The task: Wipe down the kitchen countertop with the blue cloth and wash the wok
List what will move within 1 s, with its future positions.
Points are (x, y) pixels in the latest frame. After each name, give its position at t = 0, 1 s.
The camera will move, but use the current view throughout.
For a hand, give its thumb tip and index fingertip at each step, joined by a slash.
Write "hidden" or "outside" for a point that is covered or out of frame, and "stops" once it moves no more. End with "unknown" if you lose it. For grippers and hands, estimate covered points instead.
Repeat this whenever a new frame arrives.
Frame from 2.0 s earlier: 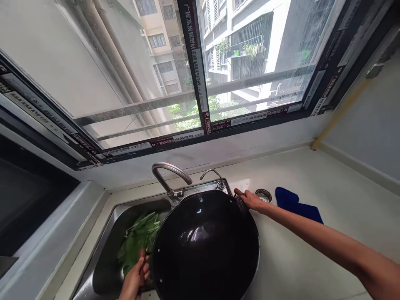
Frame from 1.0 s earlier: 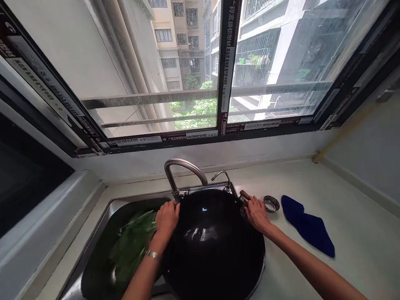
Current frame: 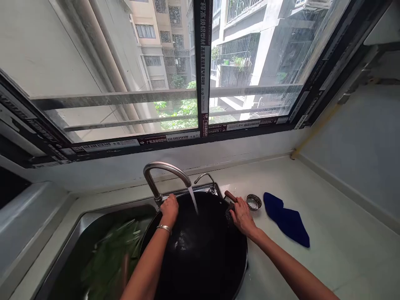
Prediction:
left hand: (177, 198)/(174, 199) (174, 224)/(177, 222)
right hand: (232, 210)/(232, 209) (220, 230)/(217, 220)

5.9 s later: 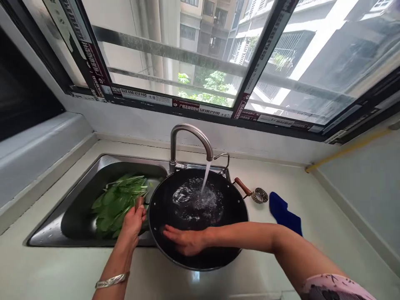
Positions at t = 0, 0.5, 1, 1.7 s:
right hand: (180, 250)/(164, 231) (199, 206)/(189, 195) (214, 252)/(208, 241) (203, 219)/(195, 212)

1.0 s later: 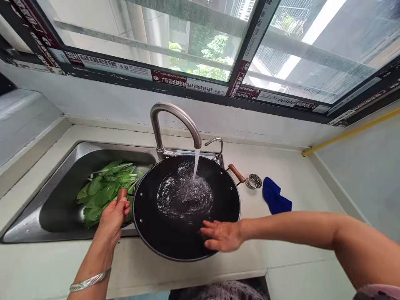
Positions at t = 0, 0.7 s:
right hand: (203, 242)/(198, 229) (194, 207)/(186, 201)

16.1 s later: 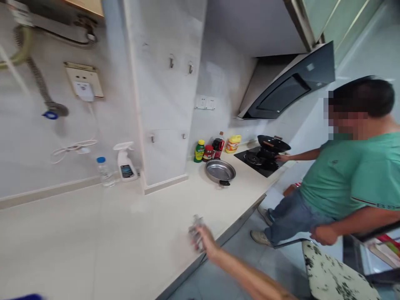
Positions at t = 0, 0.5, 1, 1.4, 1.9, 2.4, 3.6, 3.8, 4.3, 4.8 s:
grey mesh scouring cloth: (198, 234) (244, 185) hidden hidden hidden hidden hidden hidden hidden hidden
right hand: (193, 224)/(190, 229) (241, 192)/(241, 193) outside outside outside outside outside outside outside outside

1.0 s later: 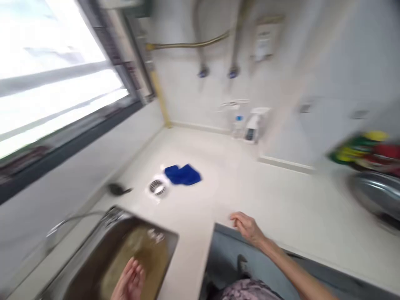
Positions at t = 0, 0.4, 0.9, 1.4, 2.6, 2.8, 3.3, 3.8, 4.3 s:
round metal sink stopper: hidden hidden hidden hidden (150, 275) (146, 274) (60, 263) (66, 238) (69, 239)
left hand: (129, 270)/(130, 263) (129, 280)/(131, 278) (140, 278)/(140, 268) (142, 273)/(139, 271) (155, 283)/(155, 275) (153, 275)/(153, 272) (77, 262)/(70, 262) (78, 250)/(72, 248) (120, 270)/(123, 269)
right hand: (234, 223)/(230, 221) (209, 212)/(205, 214) stops

